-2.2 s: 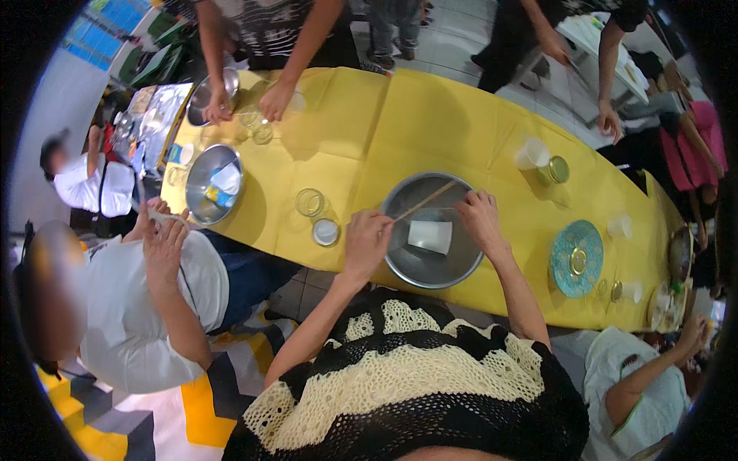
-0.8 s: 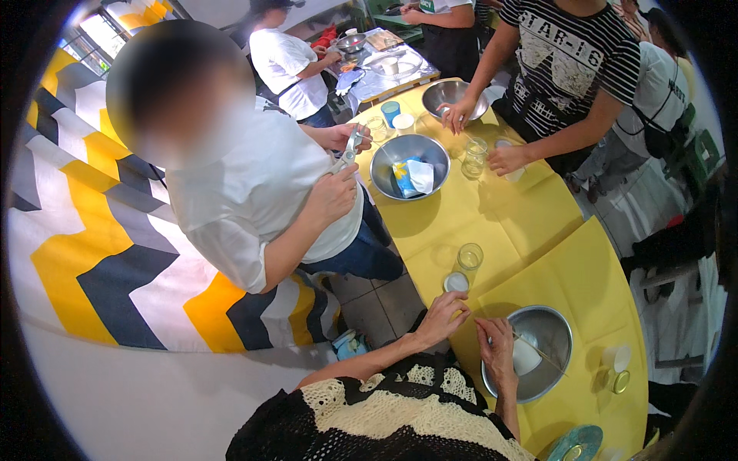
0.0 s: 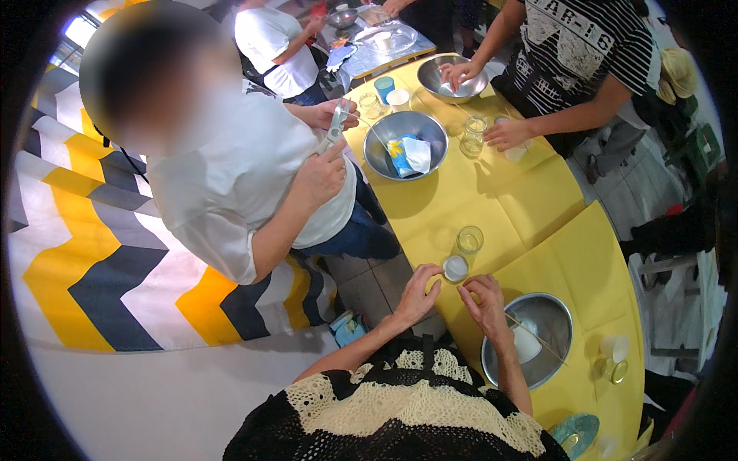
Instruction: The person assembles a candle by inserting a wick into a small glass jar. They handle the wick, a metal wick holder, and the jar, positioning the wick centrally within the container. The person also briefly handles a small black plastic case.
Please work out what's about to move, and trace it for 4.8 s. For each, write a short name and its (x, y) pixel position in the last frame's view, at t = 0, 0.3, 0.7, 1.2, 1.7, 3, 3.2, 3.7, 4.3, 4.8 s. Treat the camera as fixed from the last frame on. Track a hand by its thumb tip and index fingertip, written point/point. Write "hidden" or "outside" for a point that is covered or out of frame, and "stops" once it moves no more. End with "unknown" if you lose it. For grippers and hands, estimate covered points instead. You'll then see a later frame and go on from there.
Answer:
left hand: (438, 283)/(440, 271) (429, 278)/(432, 267) (426, 274)/(429, 264) (430, 274)/(433, 266) stops

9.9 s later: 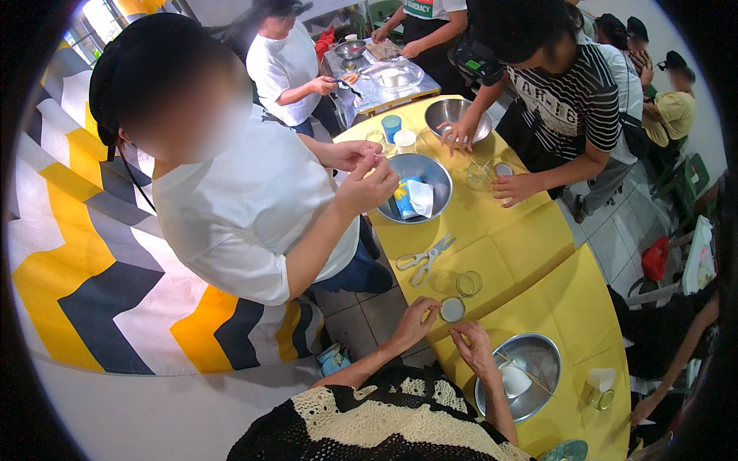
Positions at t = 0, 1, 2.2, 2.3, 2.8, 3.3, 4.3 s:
right hand: (453, 335)/(455, 331) (464, 334)/(466, 332) (488, 335)/(490, 335) stops

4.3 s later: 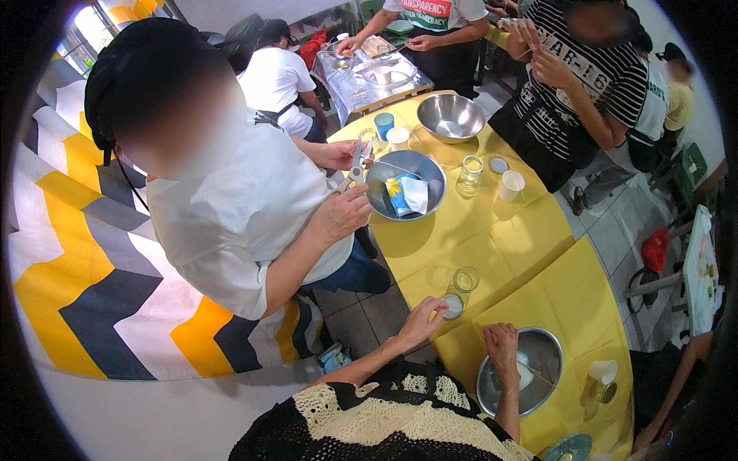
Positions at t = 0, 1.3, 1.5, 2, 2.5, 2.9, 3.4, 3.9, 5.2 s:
right hand: (487, 332)/(489, 332) (486, 332)/(487, 331) (485, 333)/(487, 332) (486, 332)/(487, 332) (488, 325)/(491, 324) (478, 274)/(496, 243) (483, 258)/(474, 251) (483, 269)/(475, 257) (465, 321)/(459, 316)

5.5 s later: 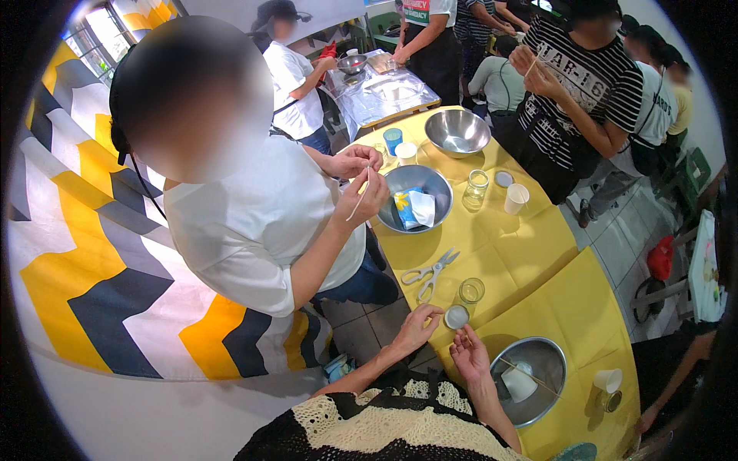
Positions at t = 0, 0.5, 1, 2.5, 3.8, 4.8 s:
left hand: (439, 318)/(441, 311) (439, 318)/(441, 312) (439, 319)/(441, 312) (438, 333)/(441, 327) (472, 310)/(469, 300) (462, 310)/(459, 303)
right hand: (470, 331)/(466, 325) (471, 332)/(467, 326) (472, 332)/(468, 326) (475, 337)/(471, 331) (497, 352)/(520, 340) (475, 350)/(500, 331)

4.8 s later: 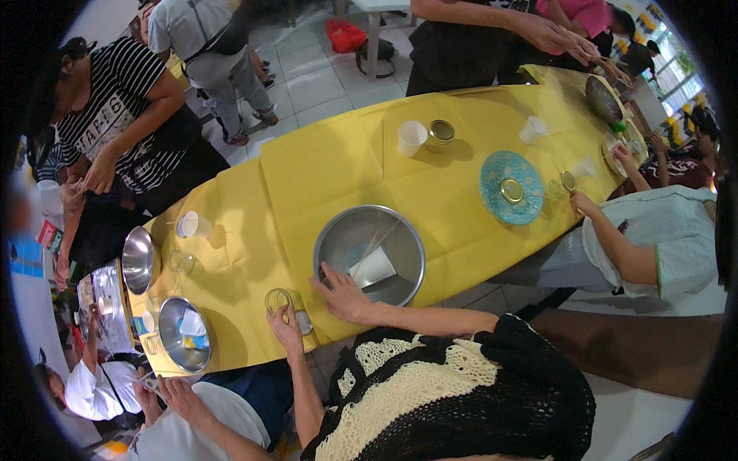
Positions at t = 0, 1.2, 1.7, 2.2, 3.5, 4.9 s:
left hand: (291, 307)/(286, 307) (309, 324)/(293, 322) (321, 320)/(306, 317) (317, 323)/(303, 321) (317, 322)/(304, 319) (299, 330)/(292, 328)
right hand: (330, 303)/(312, 277) (322, 317)/(300, 301) (334, 291)/(316, 277) (338, 291)/(319, 282) (337, 288)/(318, 282) (320, 279)/(305, 267)

